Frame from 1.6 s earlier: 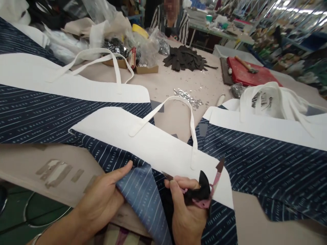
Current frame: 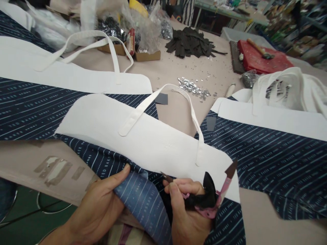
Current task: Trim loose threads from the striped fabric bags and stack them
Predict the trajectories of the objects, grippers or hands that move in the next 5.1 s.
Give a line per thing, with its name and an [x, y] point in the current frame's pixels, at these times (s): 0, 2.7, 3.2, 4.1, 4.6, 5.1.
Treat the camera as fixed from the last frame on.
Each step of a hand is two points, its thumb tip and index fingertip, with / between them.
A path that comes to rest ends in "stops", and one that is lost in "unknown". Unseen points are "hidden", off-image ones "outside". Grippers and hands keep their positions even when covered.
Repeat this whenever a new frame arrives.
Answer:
pink thread snips bunched with black cloth: [206, 197] hidden hidden [212, 191] [208, 189] [204, 189]
navy striped bag panel with white handle: [151, 167] [72, 92] stops
navy striped bag panel with white handle: [271, 143] outside [162, 173] [160, 167] [157, 170] [155, 171]
left hand: [132, 163]/[137, 155] [296, 79]/[283, 81] [102, 145]/[96, 133] [136, 163]/[136, 152] [140, 162]/[142, 157] [140, 165]/[141, 160]

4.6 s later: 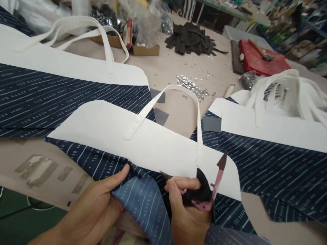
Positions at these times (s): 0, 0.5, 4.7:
pink thread snips bunched with black cloth: [201, 193] [198, 193] [195, 203]
navy striped bag panel with white handle: [151, 170] [149, 171] [42, 73]
navy striped bag panel with white handle: [271, 150] [271, 150] [148, 169]
left hand: [132, 163]/[135, 157] [132, 166]/[135, 161] [83, 178]/[94, 161]
right hand: [174, 177]/[175, 189] [170, 178]/[171, 190] [164, 188]/[165, 194]

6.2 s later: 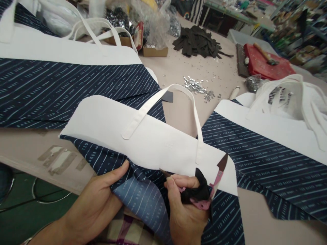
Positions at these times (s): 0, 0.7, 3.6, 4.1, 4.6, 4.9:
pink thread snips bunched with black cloth: [200, 191] [211, 199] hidden hidden [227, 201] [227, 204]
navy striped bag panel with white handle: [153, 170] [151, 170] [82, 74] stops
navy striped bag panel with white handle: [271, 150] [271, 150] [325, 178] [161, 193] [178, 188] [188, 185]
left hand: [129, 160]/[132, 151] [126, 161]/[131, 149] [226, 98]/[213, 104] [93, 127]/[92, 132] unknown
right hand: [171, 176]/[174, 187] [179, 183]/[181, 195] unknown

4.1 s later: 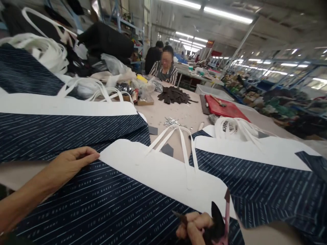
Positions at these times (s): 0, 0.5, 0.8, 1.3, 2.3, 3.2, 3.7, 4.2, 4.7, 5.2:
pink thread snips bunched with black cloth: hidden [193, 202] [195, 205] [198, 205] [201, 208] [209, 204] [208, 209] [207, 214] [209, 216] [204, 205]
navy striped bag panel with white handle: [146, 194] [156, 191] [162, 189] [160, 189] [159, 193] [159, 190] [140, 150] [127, 121] stops
navy striped bag panel with white handle: hidden hidden [92, 200] [92, 200] [92, 200] [92, 200] [92, 200] [161, 194] [171, 191] [163, 189]

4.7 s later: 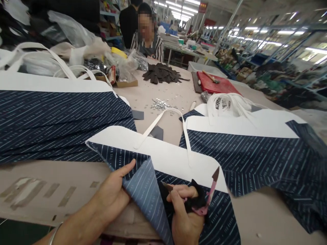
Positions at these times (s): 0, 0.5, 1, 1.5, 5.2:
pink thread snips bunched with black cloth: [199, 199] [194, 188] [192, 186] [186, 187] hidden
navy striped bag panel with white handle: [161, 177] [154, 174] [153, 174] [150, 174] outside
left hand: [137, 163]/[139, 158] [131, 166]/[137, 161] [129, 167]/[137, 165] [129, 172]/[137, 167] [104, 163]/[102, 157]
right hand: [176, 189]/[179, 200] [172, 179]/[174, 187] [170, 177]/[172, 186] [166, 177]/[165, 184] unknown

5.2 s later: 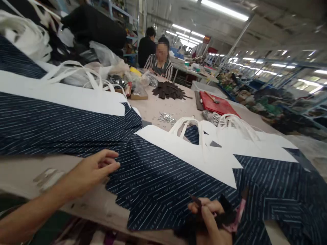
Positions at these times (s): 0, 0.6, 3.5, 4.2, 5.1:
pink thread snips bunched with black cloth: hidden [213, 206] [188, 205] [167, 213] [161, 210]
navy striped bag panel with white handle: [179, 170] [179, 170] hidden [129, 205] [121, 208]
left hand: [120, 163]/[118, 158] [144, 189]/[146, 187] unknown

